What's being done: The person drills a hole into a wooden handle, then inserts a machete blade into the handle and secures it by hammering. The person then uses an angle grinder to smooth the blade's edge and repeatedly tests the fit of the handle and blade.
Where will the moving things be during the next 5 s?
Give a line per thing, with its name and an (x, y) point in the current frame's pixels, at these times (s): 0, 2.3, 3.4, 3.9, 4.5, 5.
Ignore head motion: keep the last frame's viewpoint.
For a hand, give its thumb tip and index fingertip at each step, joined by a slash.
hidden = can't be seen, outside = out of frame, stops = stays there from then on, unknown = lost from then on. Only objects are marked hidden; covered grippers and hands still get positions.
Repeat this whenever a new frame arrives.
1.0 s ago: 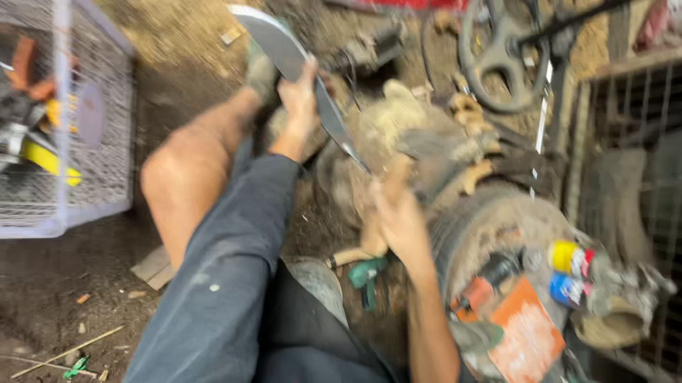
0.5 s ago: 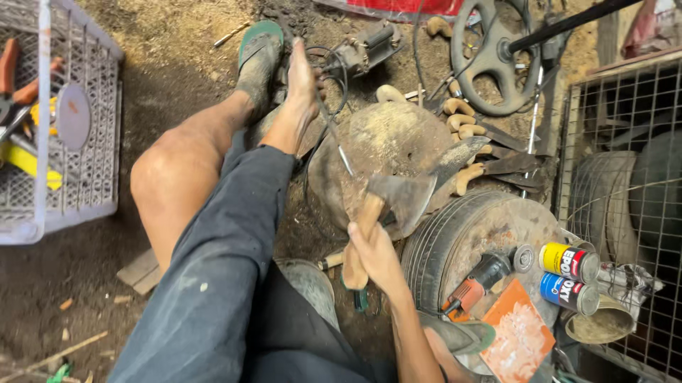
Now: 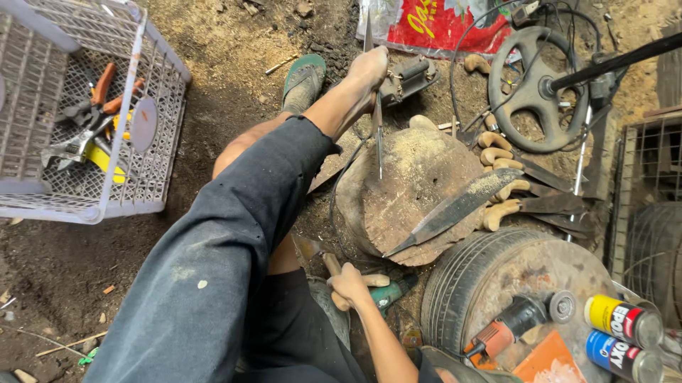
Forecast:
curved machete blade with polished edge: (376, 96) (392, 132) (416, 117) (430, 109) (490, 117) (498, 119)
pale wooden handle with metal ferrule: (373, 281) (375, 280) (436, 255) (449, 248) (478, 237) (475, 236)
left hand: (384, 49)/(383, 61) (423, 71)/(420, 87) unknown
right hand: (328, 279)/(341, 273) (354, 282)/(352, 271) (385, 239)/(391, 236) (394, 230)/(401, 228) (412, 219)/(421, 221) (409, 218)/(417, 218)

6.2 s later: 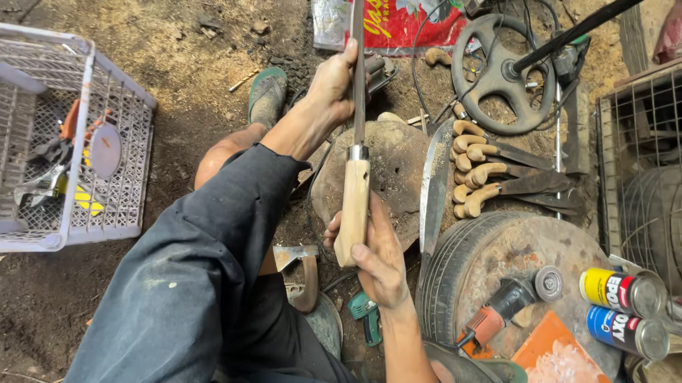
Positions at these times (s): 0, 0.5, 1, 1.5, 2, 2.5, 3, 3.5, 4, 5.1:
curved machete blade with polished edge: (359, 64) (362, 61) (366, 69) (355, 73) (413, 83) (428, 84) (455, 86) (499, 89) hidden (397, 77)
pale wooden handle with metal ferrule: (355, 204) (383, 203) (389, 198) (359, 200) (364, 211) (368, 216) (374, 205) hidden hidden (381, 201)
left hand: (353, 37)/(366, 52) (324, 31)/(349, 41) (331, 34)/(359, 50) (375, 64)/(372, 70) (424, 96)/(407, 43) (435, 105)/(432, 51) (433, 134)/(440, 60) (443, 158)/(463, 83) (474, 73)/outside (397, 55)/(405, 79)
right hand: (356, 248)/(358, 188) (405, 223)/(370, 185) (426, 226)/(375, 181) (339, 226)/(351, 203) (339, 205)/(354, 218) (340, 205)/(353, 216) (356, 190)/(359, 192) (355, 190)/(362, 182) (380, 152)/(385, 151) (420, 178)/(375, 164)

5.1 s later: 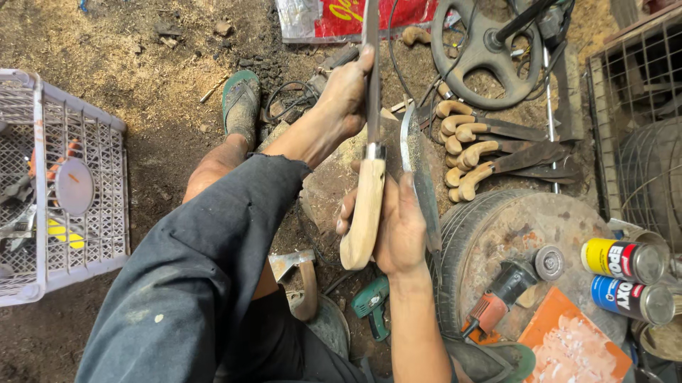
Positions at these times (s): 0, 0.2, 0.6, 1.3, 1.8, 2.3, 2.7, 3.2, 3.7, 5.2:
curved machete blade with polished edge: (372, 69) (366, 74) (367, 64) (351, 90) (342, 67) (343, 77) (337, 52) (331, 49) (335, 37) (344, 52)
pale wooden handle with metal ferrule: (367, 207) (374, 200) (369, 208) (369, 189) (372, 203) (378, 206) (398, 208) (370, 214) (340, 215) (353, 198)
left hand: (368, 46)/(381, 70) (362, 64)/(375, 77) (364, 52)/(380, 76) (337, 59)/(357, 77) (334, 45)/(357, 61) (335, 52)/(347, 71) (333, 15)/(356, 23) (283, 2)/(357, 9) (276, 10)/(360, 18) (363, 68)/(361, 69)
right hand: (404, 178)/(355, 169) (408, 183)/(360, 165) (365, 207)/(355, 184) (401, 199)/(365, 180) (365, 241)/(418, 201) (371, 234)/(416, 204) (409, 236)/(429, 211) (405, 244)/(390, 219) (381, 262)/(358, 224) (336, 206)/(352, 198)

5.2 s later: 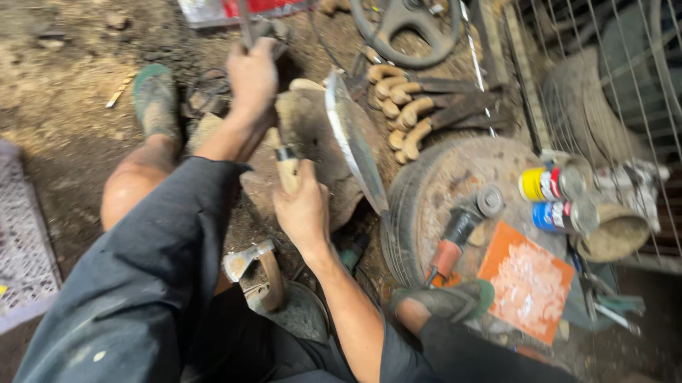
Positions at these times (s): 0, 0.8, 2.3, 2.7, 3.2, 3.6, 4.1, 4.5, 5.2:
curved machete blade with polished edge: (246, 27) (281, 75) (193, 160) stops
pale wooden handle with metal ferrule: (289, 176) (392, 162) (377, 185) (379, 175) (371, 159) (366, 165) (359, 171) (361, 166) (383, 174)
dusty curved machete blade: (354, 144) (354, 144) (354, 144) (354, 144) (361, 119) (352, 129) (350, 138) (349, 129) (376, 120)
dark curved machete blade: hidden (352, 90) (352, 90) (343, 84) (329, 17) (216, 88) (214, 152) (217, 152) (206, 124)
pale wooden handle with metal ferrule: (306, 85) (306, 85) (308, 101) (298, 87) (296, 9) (194, 107) (202, 185) (207, 199) hidden
left hand: (270, 40)/(270, 42) (288, 92)/(268, 90) (326, 105)/(331, 83) (316, 87)/(318, 81) (322, 16)/outside (218, 102)/(208, 85) (215, 169)/(200, 161) (213, 163)/(195, 162) (298, 106)/(300, 98)
right hand: (273, 187)/(288, 176) (369, 169)/(387, 163) (354, 196)/(381, 198) (360, 187)/(383, 189) (355, 175)/(378, 177) (356, 181)/(376, 178) (352, 182)/(373, 178) (352, 179)/(371, 174) (373, 188)/(387, 190)

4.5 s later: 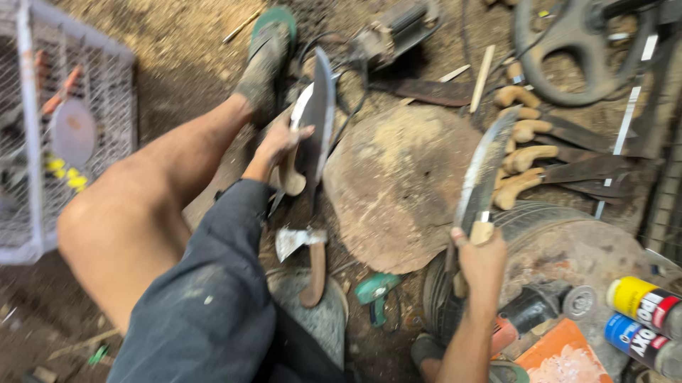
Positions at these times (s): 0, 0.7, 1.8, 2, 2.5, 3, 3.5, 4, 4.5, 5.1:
pale wooden handle with metal ferrule: (480, 236) (494, 245) (457, 258) (450, 261) (450, 261) (450, 261) (450, 261) (450, 261) (450, 261) hidden
dusty curved machete blade: (481, 179) (515, 178) (491, 195) (491, 195) (491, 195) hidden hidden hidden hidden hidden
dark curved machete blade: (318, 122) (425, 185) stops
pale wooden handle with metal ferrule: (291, 165) hidden (323, 204) stops
rusty curved machete blade: (426, 91) (443, 98) (428, 132) (438, 162) (458, 199) (458, 199) (458, 199) (451, 173) (417, 148) (386, 184)
orange and black angle grinder: (531, 314) (531, 314) (530, 286) (533, 298) (567, 321) (526, 353) (486, 260) (492, 288) (506, 279) (482, 243)
left hand: (311, 134)/(292, 122) (416, 94)/(422, 85) (419, 168)/(411, 163) (418, 194)/(410, 172) outside/(495, 301) outside/(467, 330) (390, 313)/(404, 303) (415, 145)/(445, 153) (427, 135)/(404, 121) (396, 146)/(402, 139)
right hand: (454, 230)/(476, 231) (471, 246)/(482, 250) (516, 282)/(536, 299) (515, 289)/(520, 290) (542, 340)/(554, 312) (544, 359)/(532, 318) (471, 282)/(508, 266) (468, 288)/(492, 279) (481, 275)/(495, 271) (462, 245)/(481, 242)

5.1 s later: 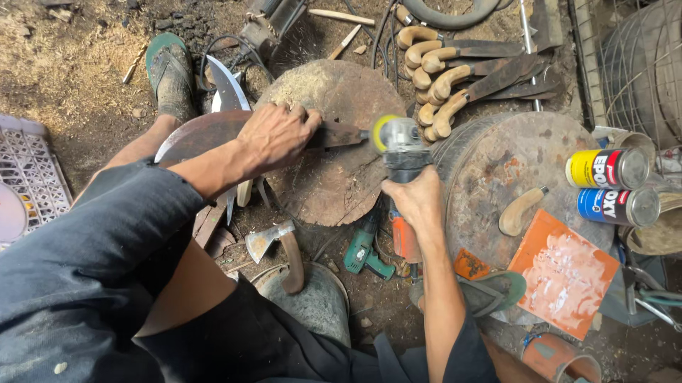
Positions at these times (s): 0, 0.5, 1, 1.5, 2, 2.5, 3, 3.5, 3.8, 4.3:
rusty curved machete blade: (256, 133) (262, 137) (269, 138) (282, 141) (281, 139) (281, 144) (287, 145) (284, 143) (286, 132) (282, 146)
orange and black angle grinder: (407, 176) (409, 172) (400, 175) (425, 168) (423, 171) (408, 171) (425, 174) (411, 174) (430, 178) (431, 176)
left hand: (302, 123)/(305, 116) (303, 134)/(307, 120) (305, 147)/(307, 124) (304, 152)/(306, 125) (307, 138)/(296, 131) (314, 147)/(312, 135) (315, 151)/(311, 138) (316, 149)/(314, 136) (313, 142)/(314, 137) (312, 143)/(325, 148)
right hand: (389, 183)/(407, 176) (386, 178)/(401, 175) (384, 184)/(398, 178) (408, 174)/(429, 165) (402, 178)/(420, 167) (391, 182)/(411, 169) (410, 179)/(425, 174) (396, 186)/(410, 180) (412, 185)/(428, 175) (410, 183)/(424, 177)

